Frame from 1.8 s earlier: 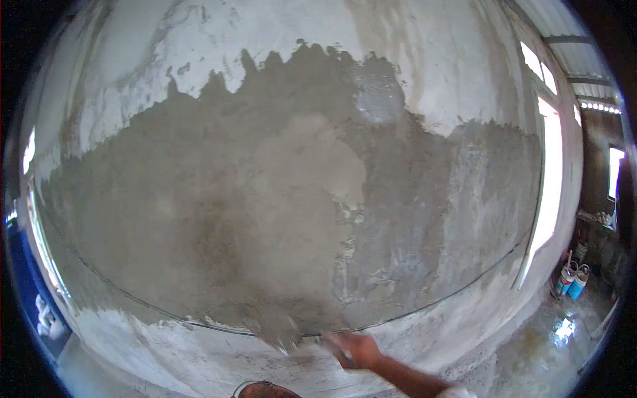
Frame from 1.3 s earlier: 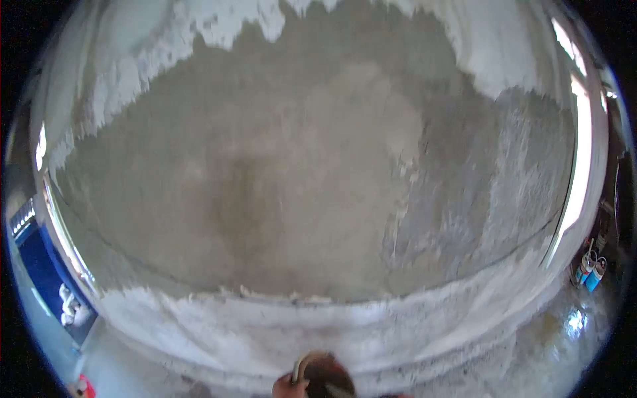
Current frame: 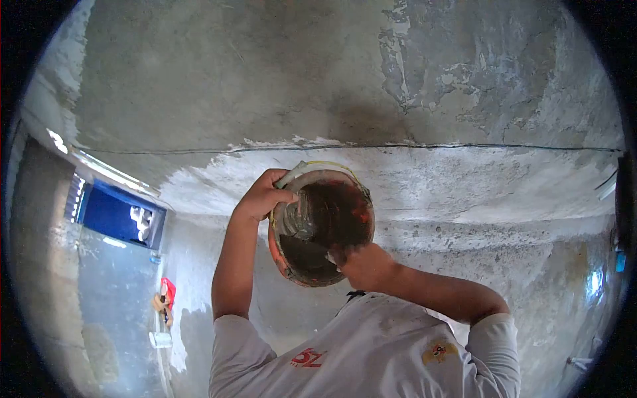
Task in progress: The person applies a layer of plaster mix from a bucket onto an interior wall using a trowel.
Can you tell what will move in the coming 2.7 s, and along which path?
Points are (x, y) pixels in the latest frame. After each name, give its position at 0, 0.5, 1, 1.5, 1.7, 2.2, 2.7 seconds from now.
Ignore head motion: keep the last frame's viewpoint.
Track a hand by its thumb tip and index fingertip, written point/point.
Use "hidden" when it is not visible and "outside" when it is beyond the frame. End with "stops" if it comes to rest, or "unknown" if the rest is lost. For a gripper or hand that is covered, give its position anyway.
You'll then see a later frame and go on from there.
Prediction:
plaster-coated orange bucket: (320, 225) (350, 225) (341, 210) (322, 208) (318, 211) (314, 215) (296, 213)
metal plastering trowel: (317, 254) (381, 212) (391, 256) (375, 271) (401, 252) (381, 260) (354, 214)
left hand: (296, 201)/(298, 181) (323, 204)/(322, 185) (317, 187)/(321, 176) (299, 179)/(304, 168) (284, 180)/(291, 169) (277, 179)/(283, 176) (270, 202)/(271, 191)
right hand: (348, 266)/(342, 256) (414, 224)/(412, 214) (426, 262)/(420, 250) (403, 285)/(401, 273) (425, 269)/(424, 256) (402, 275)/(397, 274) (384, 234)/(379, 228)

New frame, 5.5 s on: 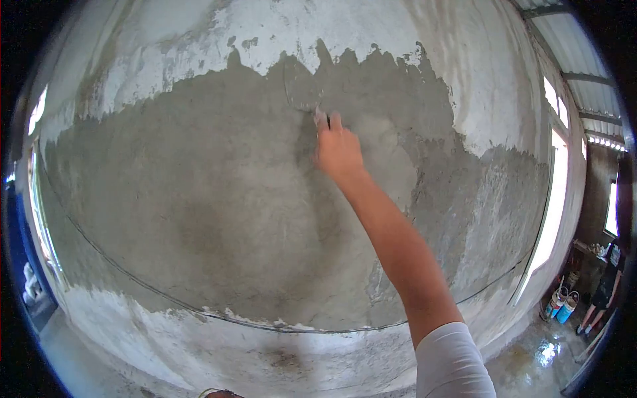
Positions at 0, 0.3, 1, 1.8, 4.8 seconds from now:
plaster-coated orange bucket: hidden hidden (261, 386) (247, 387) hidden

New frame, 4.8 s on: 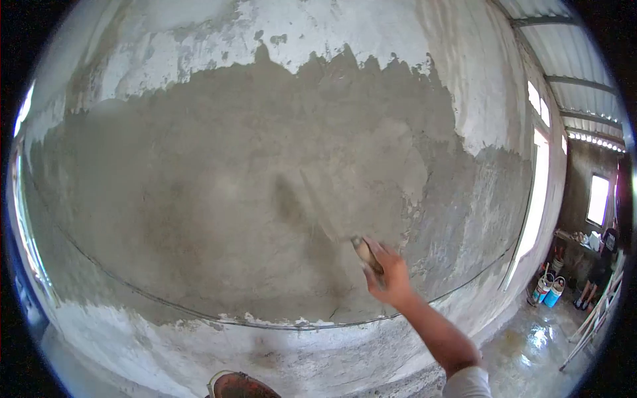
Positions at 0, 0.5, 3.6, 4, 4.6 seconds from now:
plaster-coated orange bucket: hidden (254, 393) hidden outside outside
metal plastering trowel: hidden outside hidden (319, 170) outside

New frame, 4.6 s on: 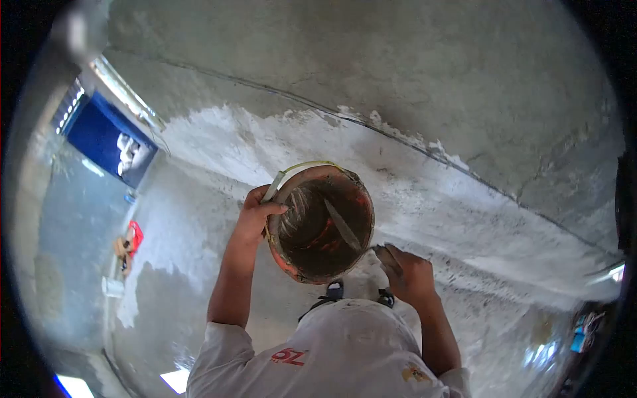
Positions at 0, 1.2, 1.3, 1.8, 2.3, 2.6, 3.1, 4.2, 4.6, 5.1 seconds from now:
plaster-coated orange bucket: (320, 223) (323, 234) (327, 234) (353, 236) (381, 228) (382, 231) (380, 229) (381, 235) (381, 239) (390, 246)
metal plastering trowel: (356, 243) (339, 246) (349, 230) (353, 257) (378, 252) (392, 232) (385, 248) (396, 241) (384, 260) (391, 252)
left hand: (284, 208)/(287, 193) (310, 199)/(316, 185) (313, 200)/(317, 186) (355, 201)/(360, 190) (372, 194)/(376, 178) (378, 194)/(382, 173) (380, 190)/(385, 170) (375, 202)/(382, 185) (374, 206)/(384, 193) (382, 217)/(390, 191)
right hand: (388, 268)/(389, 248) (355, 265)/(356, 258) (364, 252)/(365, 247) (368, 262)/(367, 259) (397, 267)/(396, 254) (406, 256)/(408, 244) (408, 266)/(411, 253) (408, 266)/(415, 261) (396, 278)/(400, 271) (406, 282)/(408, 269)

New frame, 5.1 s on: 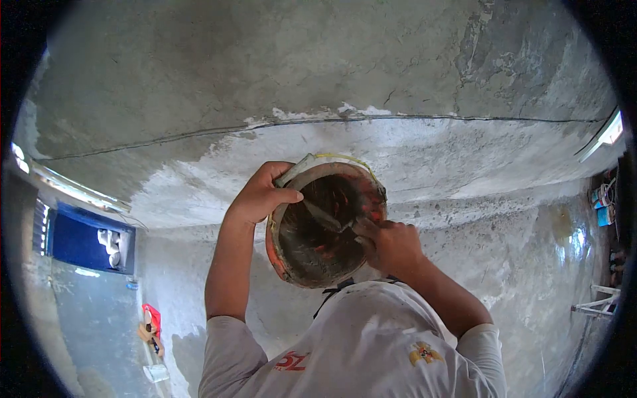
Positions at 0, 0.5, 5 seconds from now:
metal plastering trowel: (336, 226) (347, 241) hidden

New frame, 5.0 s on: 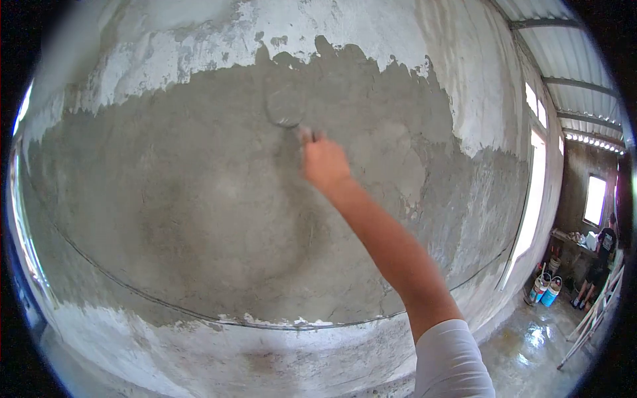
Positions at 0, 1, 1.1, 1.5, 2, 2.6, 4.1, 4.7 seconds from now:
plaster-coated orange bucket: hidden hidden outside (290, 387) (318, 385) (299, 392) (284, 389) (273, 396)
metal plastering trowel: hidden hidden (352, 327) outside outside outside (298, 379) outside

